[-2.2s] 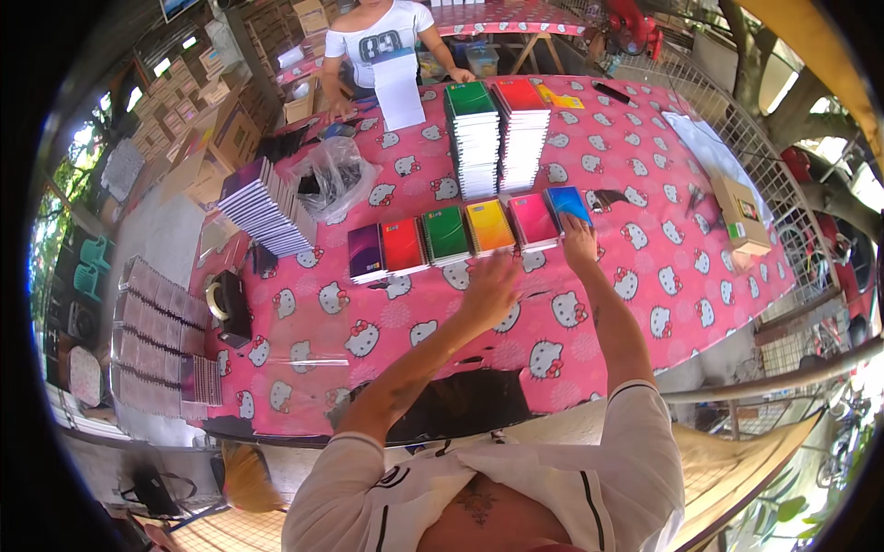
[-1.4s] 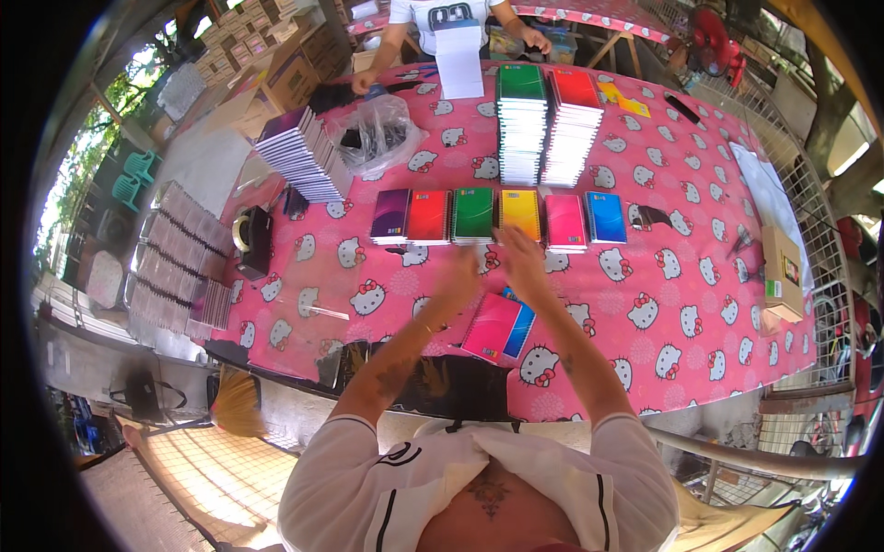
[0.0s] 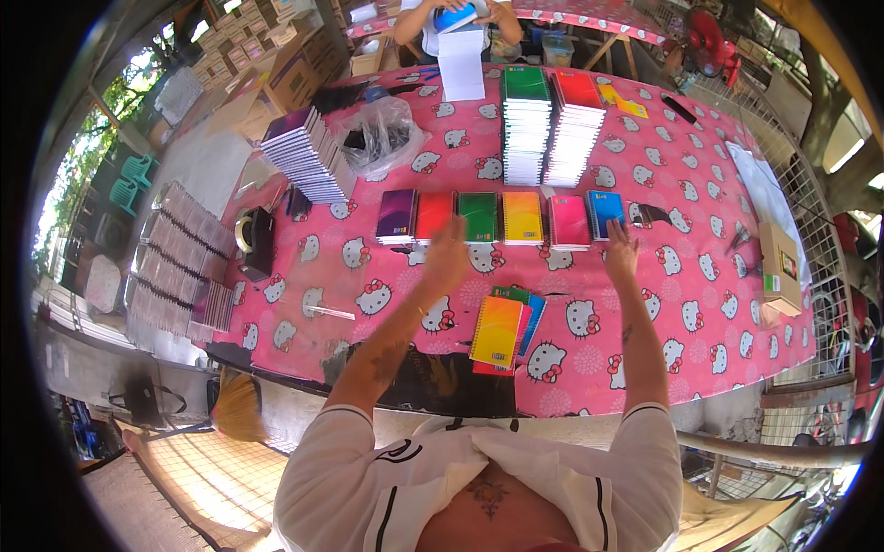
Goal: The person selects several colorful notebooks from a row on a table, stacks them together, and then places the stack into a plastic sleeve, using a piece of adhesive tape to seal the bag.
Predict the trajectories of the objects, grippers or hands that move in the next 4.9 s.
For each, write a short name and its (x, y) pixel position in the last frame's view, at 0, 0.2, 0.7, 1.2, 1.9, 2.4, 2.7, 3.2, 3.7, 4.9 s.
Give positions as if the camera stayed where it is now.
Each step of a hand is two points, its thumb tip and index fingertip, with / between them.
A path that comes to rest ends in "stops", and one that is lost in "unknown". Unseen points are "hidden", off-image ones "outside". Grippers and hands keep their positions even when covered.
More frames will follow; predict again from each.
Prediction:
blue spiral notebook: (606, 214) (603, 220) (518, 335) (518, 335) (518, 335) (523, 332) hidden hidden hidden hidden
green spiral notebook: (478, 215) (478, 215) (494, 329) (490, 325) (490, 325) hidden hidden hidden hidden hidden
purple spiral notebook: (396, 214) (396, 214) (396, 214) (396, 210) (389, 213) (492, 328) hidden hidden hidden hidden
stack of colorful notebooks: hidden hidden hidden hidden hidden hidden (486, 337) (429, 373) (433, 370) (447, 370)
left hand: (472, 243)/(462, 220) (450, 245)/(450, 217) (476, 360)/(489, 343) (412, 240)/(417, 223) (397, 229)/(400, 219) (486, 326)/(480, 296) (459, 339)/(455, 302) (439, 378)/(437, 327) (453, 382)/(447, 326) (461, 372)/(453, 327)
right hand: (616, 241)/(614, 218) (612, 247)/(610, 233) (548, 325)/(546, 313) (542, 349)/(543, 338) (523, 351)/(526, 337) (517, 317)/(521, 317) (488, 318)/(499, 308) (436, 394)/(477, 333) (434, 383)/(485, 329) (452, 374)/(482, 333)

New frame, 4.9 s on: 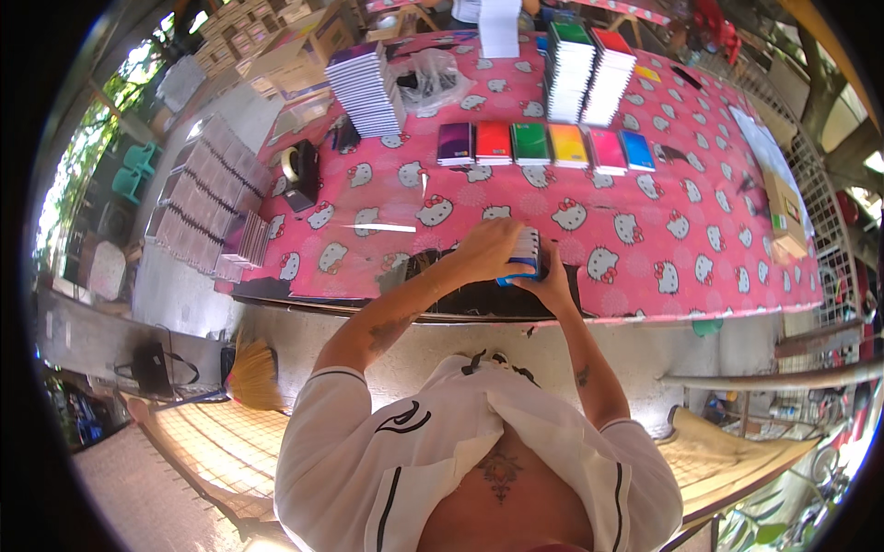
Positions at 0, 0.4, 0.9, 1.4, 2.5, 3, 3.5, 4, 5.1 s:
stack of colorful notebooks: (522, 257) (355, 235) (365, 222) (358, 221) (358, 221) (358, 221) (358, 217) (364, 218) (370, 219)
clear plastic sleeve: (373, 228) (373, 228) (373, 228) (351, 249) (343, 249) (353, 225) (346, 211) (359, 206) (357, 214)
left hand: (528, 268)/(520, 224) (341, 223)/(345, 227) (367, 207)/(354, 225) (341, 260)/(341, 257) (336, 261)/(340, 260) (341, 223)/(341, 226) (336, 211)/(339, 217) (388, 184)/(387, 181) (366, 226)/(373, 220)
right hand: (513, 280)/(539, 238) (413, 254)/(417, 228) (405, 232)/(412, 222) (393, 277)/(393, 269) (383, 276)/(385, 264) (402, 218)/(403, 222) (351, 262)/(348, 230) (356, 267)/(353, 232) (365, 251)/(368, 220)

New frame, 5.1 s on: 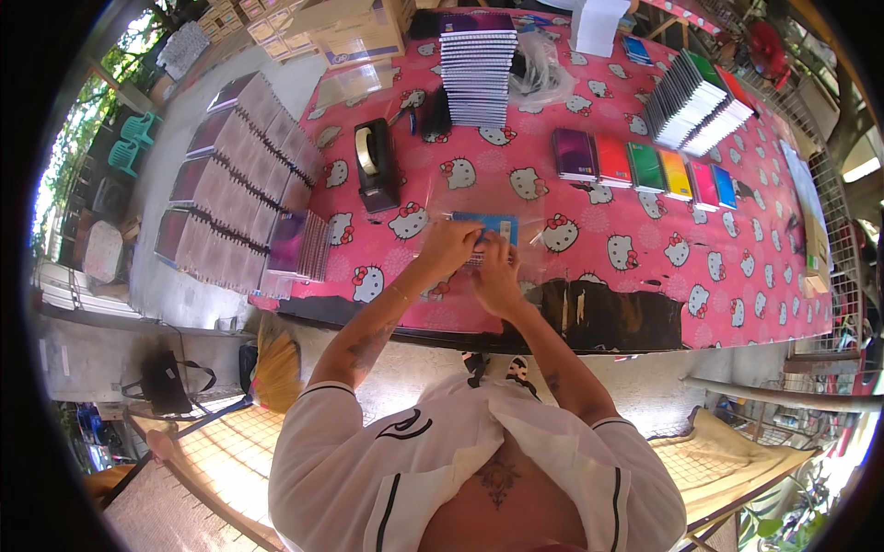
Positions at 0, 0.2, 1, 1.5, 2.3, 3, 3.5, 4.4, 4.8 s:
left hand: (473, 239)/(478, 231) (469, 246)/(476, 231) (372, 191)/(372, 186) (474, 208)/(469, 210) (457, 244)/(453, 225) (354, 187)/(357, 187) (395, 211)/(398, 202) (492, 210)/(483, 165) (466, 219)/(469, 201)
right hand: (473, 270)/(481, 233) (483, 258)/(483, 230) (493, 263)/(493, 237) (485, 264)/(486, 243) (505, 171)/(491, 183) (469, 237)/(466, 216) (456, 242)/(456, 215) (485, 263)/(479, 236) (483, 221)/(477, 198)

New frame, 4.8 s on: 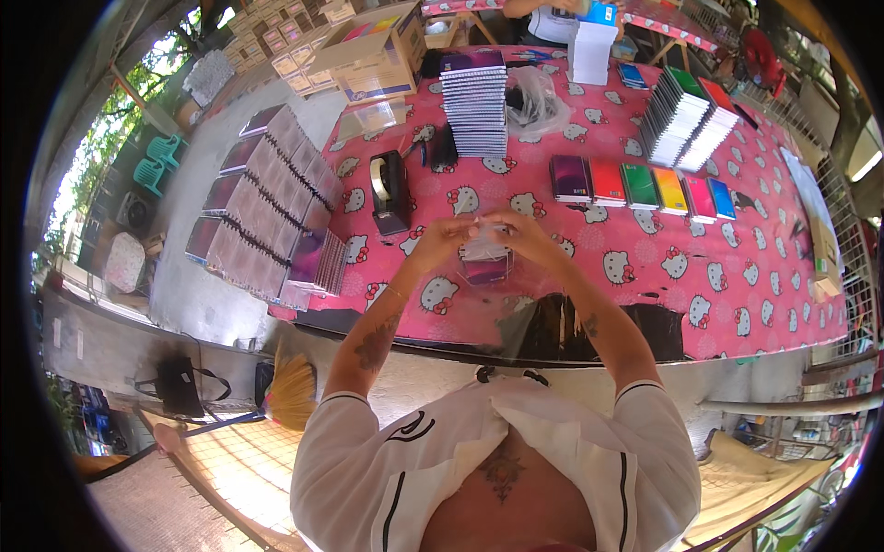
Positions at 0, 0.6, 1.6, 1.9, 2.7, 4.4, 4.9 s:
clear plastic sleeve: (485, 244) (488, 249) (484, 248) (483, 250) (479, 249) (492, 253) (490, 261)
left hand: (475, 237)/(479, 222) (473, 248)/(471, 211) (437, 208)/(422, 195) (382, 202)/(380, 206) (375, 224)/(379, 227) (486, 270)/(468, 233) (393, 204)/(389, 197)
right hand: (489, 239)/(486, 219) (486, 244)/(479, 219) (494, 239)/(499, 216) (493, 238)/(494, 223) (488, 240)/(490, 209) (498, 265)/(505, 233) (504, 230)/(505, 215)

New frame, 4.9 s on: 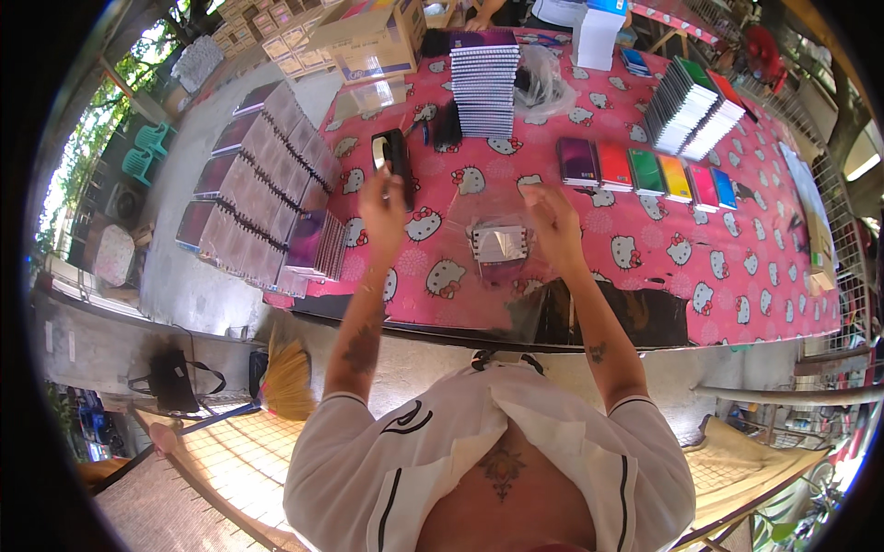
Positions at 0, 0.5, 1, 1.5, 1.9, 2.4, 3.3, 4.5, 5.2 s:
stack of colorful notebooks: (500, 247) (483, 249) (482, 248) (485, 249) (497, 256) (498, 250) (504, 247) (498, 250) (492, 251)
clear plastic sleeve: (500, 244) (480, 247) (481, 245) (482, 242) (497, 249) (497, 238) (504, 241) (498, 247) (492, 249)
left hand: (393, 186)/(389, 178) (382, 205)/(382, 205) (375, 211)/(372, 215) (464, 232)/(471, 223) (491, 232)/(498, 227) (489, 222)/(477, 191) (489, 239)/(487, 228) (380, 199)/(374, 206) (488, 222)/(485, 212)
right hand: (514, 212)/(515, 196) (472, 259)/(473, 237) (469, 261)/(470, 235) (476, 261)/(475, 232) (507, 283)/(501, 245) (505, 229)/(506, 212) (504, 242)/(510, 215) (507, 236)/(509, 217) (514, 229)/(515, 214)

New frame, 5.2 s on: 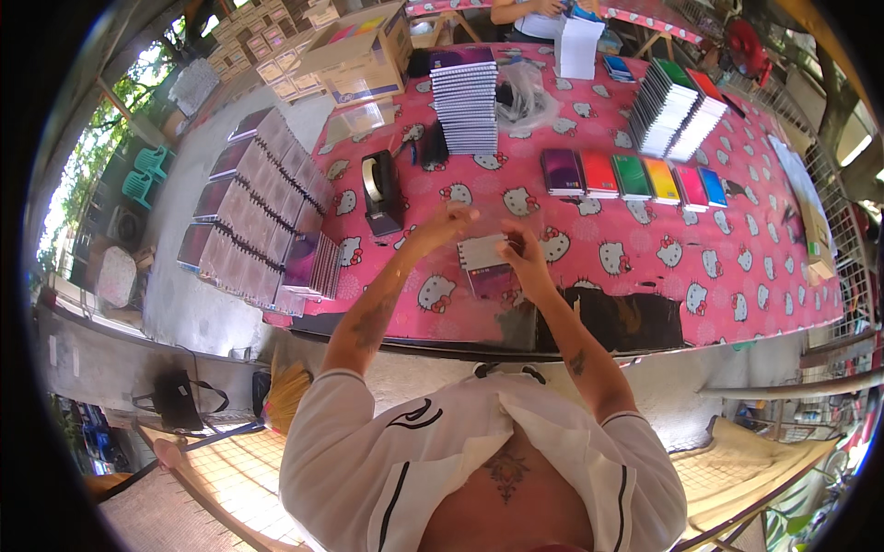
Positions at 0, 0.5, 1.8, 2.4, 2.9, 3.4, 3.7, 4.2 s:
stack of colorful notebooks: (486, 262) (327, 244) (432, 219) stops
clear plastic sleeve: (486, 259) (327, 244) (432, 219) stops
blue spiral notebook: (713, 188) (713, 188) (744, 186) (749, 236) (745, 261) stops
pink spiral notebook: (691, 185) (691, 185) (711, 191) (682, 255) (652, 269) hidden hidden hidden
yellow spiral notebook: (662, 181) (662, 181) (662, 181) (662, 181) (671, 182) (686, 263) (686, 263) hidden
red spiral notebook: (598, 172) (598, 172) (598, 172) (598, 172) (598, 176) (661, 263) (656, 264) hidden
yellow spiral notebook: hidden hidden hidden hidden hidden (664, 186) (675, 181) (711, 243)
green spiral notebook: (631, 175) (631, 175) (631, 175) (631, 175) (631, 175) (631, 175) (640, 174) (661, 281)
left hand: (485, 235)/(483, 226) (315, 258)/(327, 265) (695, 230)/(702, 209) (696, 223)/(683, 221) (606, 199)/(607, 182) (668, 267)/(670, 250) (635, 199)/(644, 182) (669, 233)/(657, 231)
right hand: (509, 241)/(511, 227) (551, 253)/(549, 246) (714, 214)/(713, 200) (697, 263)/(700, 257) (672, 207)/(667, 196) (683, 234)/(678, 216) (671, 206)/(668, 192) (693, 220)/(692, 204)

